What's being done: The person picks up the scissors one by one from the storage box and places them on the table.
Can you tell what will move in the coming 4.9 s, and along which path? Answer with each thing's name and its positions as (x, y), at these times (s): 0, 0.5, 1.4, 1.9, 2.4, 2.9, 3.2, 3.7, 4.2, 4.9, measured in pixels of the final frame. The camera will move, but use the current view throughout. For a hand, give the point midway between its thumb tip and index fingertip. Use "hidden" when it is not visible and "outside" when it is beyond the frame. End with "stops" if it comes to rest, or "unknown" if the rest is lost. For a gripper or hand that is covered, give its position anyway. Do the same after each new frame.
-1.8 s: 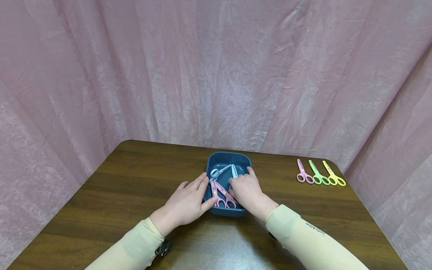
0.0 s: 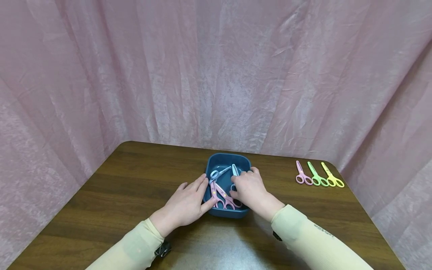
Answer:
light blue scissors: (236, 175) (236, 173) (244, 172) (259, 173) (269, 177) (275, 184) (278, 190) (277, 197) (276, 199) (277, 201)
right hand: (229, 188) (230, 187) (239, 185) (253, 185) (264, 189) (270, 196) (273, 203) (272, 209) (271, 212) (268, 217)

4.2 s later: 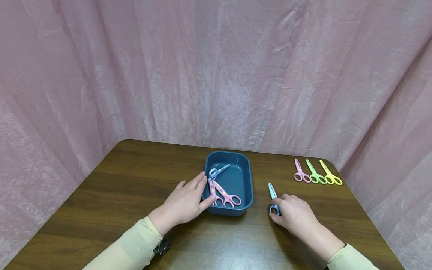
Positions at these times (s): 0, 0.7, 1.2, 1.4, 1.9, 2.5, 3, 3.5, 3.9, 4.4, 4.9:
light blue scissors: (275, 197) (275, 198) (275, 199) (276, 199) (276, 199) (278, 193) (279, 185) (280, 179) (281, 175) (283, 172) (283, 170)
right hand: (269, 210) (267, 215) (266, 219) (266, 219) (265, 219) (266, 210) (267, 200) (267, 192) (268, 188) (269, 185) (269, 181)

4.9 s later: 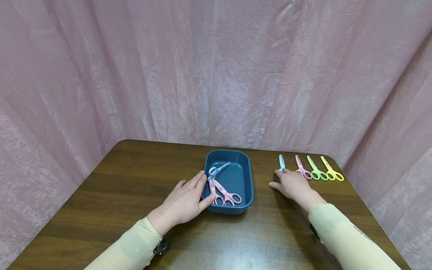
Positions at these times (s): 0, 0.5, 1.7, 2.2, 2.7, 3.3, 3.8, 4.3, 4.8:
right hand: (270, 179) (270, 176) (271, 174) (260, 170) (247, 174) (230, 185) (226, 192) (224, 197) (224, 198)

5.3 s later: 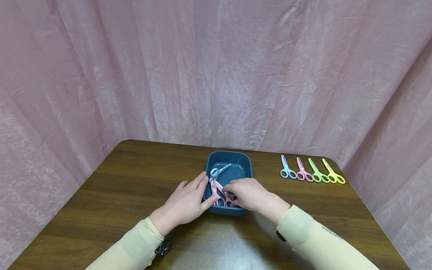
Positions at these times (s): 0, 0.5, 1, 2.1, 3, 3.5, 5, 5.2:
pink scissors: (226, 194) (226, 194) (226, 193) (228, 189) (230, 185) stops

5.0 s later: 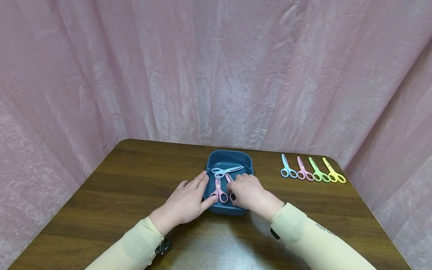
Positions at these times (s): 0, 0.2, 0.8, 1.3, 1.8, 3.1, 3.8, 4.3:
pink scissors: (231, 184) (232, 184) (235, 179) (245, 177) (257, 179) (275, 193) (275, 195) (276, 196)
right hand: (229, 199) (230, 199) (233, 194) (242, 192) (256, 195) (273, 207) (272, 207) (270, 210)

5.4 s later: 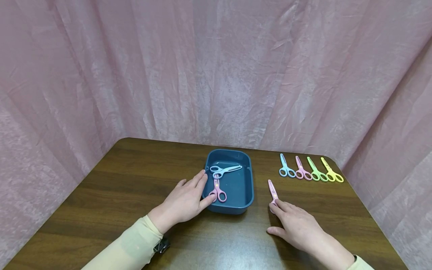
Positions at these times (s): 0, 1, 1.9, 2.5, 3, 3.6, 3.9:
pink scissors: (275, 196) (270, 185) (267, 175) (266, 170) (267, 167) stops
right hand: (266, 219) (260, 203) (256, 189) (255, 182) (255, 178) (256, 175) (256, 175)

